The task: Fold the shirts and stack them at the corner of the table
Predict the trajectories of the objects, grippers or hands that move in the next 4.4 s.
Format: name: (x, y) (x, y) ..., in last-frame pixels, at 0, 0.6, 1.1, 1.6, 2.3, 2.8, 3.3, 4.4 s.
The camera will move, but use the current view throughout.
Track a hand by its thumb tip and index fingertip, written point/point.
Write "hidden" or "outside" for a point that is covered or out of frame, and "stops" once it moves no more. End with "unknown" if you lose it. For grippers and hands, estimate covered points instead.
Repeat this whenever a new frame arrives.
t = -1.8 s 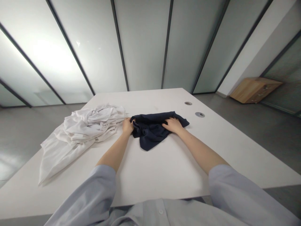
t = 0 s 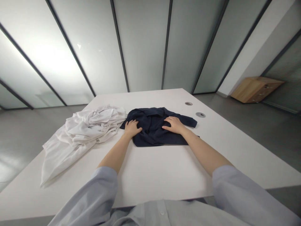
navy blue shirt: (155, 127) (154, 126) (155, 120) (155, 115) (154, 116) (154, 117) (154, 121) (155, 120)
left hand: (140, 127)/(140, 123) (140, 124)/(139, 127) (140, 123)/(138, 124) (143, 128)/(142, 124) (131, 114)/(141, 120) (138, 116)/(140, 115) (134, 122)/(133, 122) (144, 130)/(141, 123)
right hand: (162, 126)/(163, 123) (160, 135)/(162, 130) (167, 123)/(168, 121) (164, 128)/(163, 122) (167, 121)/(165, 123) (178, 112)/(177, 112) (185, 114)/(183, 112) (190, 103)/(193, 103)

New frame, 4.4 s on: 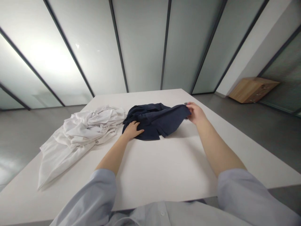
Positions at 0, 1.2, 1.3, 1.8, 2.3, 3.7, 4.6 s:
navy blue shirt: (154, 121) (153, 123) (154, 123) (152, 119) (152, 120) (156, 133) (157, 139)
left hand: (143, 130)/(140, 124) (140, 128)/(137, 123) (143, 129)/(138, 123) (143, 122)/(136, 116) (143, 126)/(135, 118) (149, 131)/(142, 122) (146, 121)/(142, 116)

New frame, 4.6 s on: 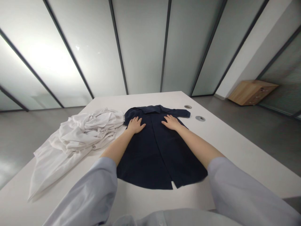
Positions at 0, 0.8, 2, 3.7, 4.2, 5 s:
navy blue shirt: (157, 143) (160, 157) (159, 154) stops
left hand: (145, 125)/(141, 119) (149, 136)/(142, 131) (152, 128)/(147, 122) (150, 129)/(146, 122) (148, 125)/(144, 119) (149, 128)/(143, 120)
right hand: (162, 123)/(164, 118) (166, 129)/(167, 128) (162, 125)/(164, 120) (188, 109)/(188, 109) (187, 111)/(186, 109) (177, 118)/(179, 117)

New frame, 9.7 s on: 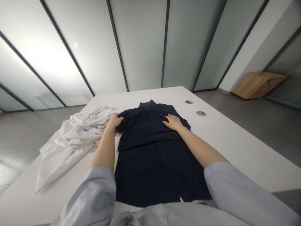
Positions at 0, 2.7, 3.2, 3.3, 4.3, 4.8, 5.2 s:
left hand: (123, 119)/(122, 119) (131, 104)/(127, 100) (142, 122)/(138, 117) (142, 122)/(138, 117) (136, 117)/(135, 115) (138, 125)/(135, 121) (141, 120)/(139, 116)
right hand: (163, 121)/(165, 117) (174, 106)/(175, 106) (161, 119)/(164, 114) (160, 120)/(164, 114) (165, 115)/(164, 113) (163, 123)/(165, 119) (160, 119)/(159, 115)

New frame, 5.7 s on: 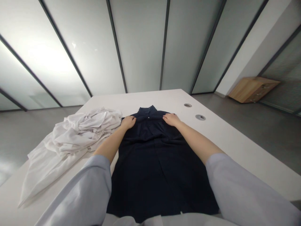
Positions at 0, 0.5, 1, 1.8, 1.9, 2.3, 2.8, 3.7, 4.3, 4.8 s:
navy blue shirt: (159, 159) (156, 161) (156, 159) (155, 159) (155, 159) (157, 159) (157, 151) (155, 145) stops
left hand: (135, 118)/(134, 117) (138, 117)/(136, 116) (135, 111)/(136, 110) (142, 118)/(137, 114) (142, 119)/(136, 115) (146, 129)/(138, 123) (144, 123)/(137, 116) (142, 129)/(137, 124) (140, 131)/(136, 125) (140, 131)/(136, 125)
right hand: (163, 117)/(162, 116) (160, 114)/(160, 112) (162, 108)/(160, 108) (153, 116)/(155, 112) (152, 118)/(156, 113) (156, 115)/(158, 110) (156, 120)/(161, 117) (159, 124)/(161, 120) (162, 125)/(163, 121) (162, 126)/(163, 121)

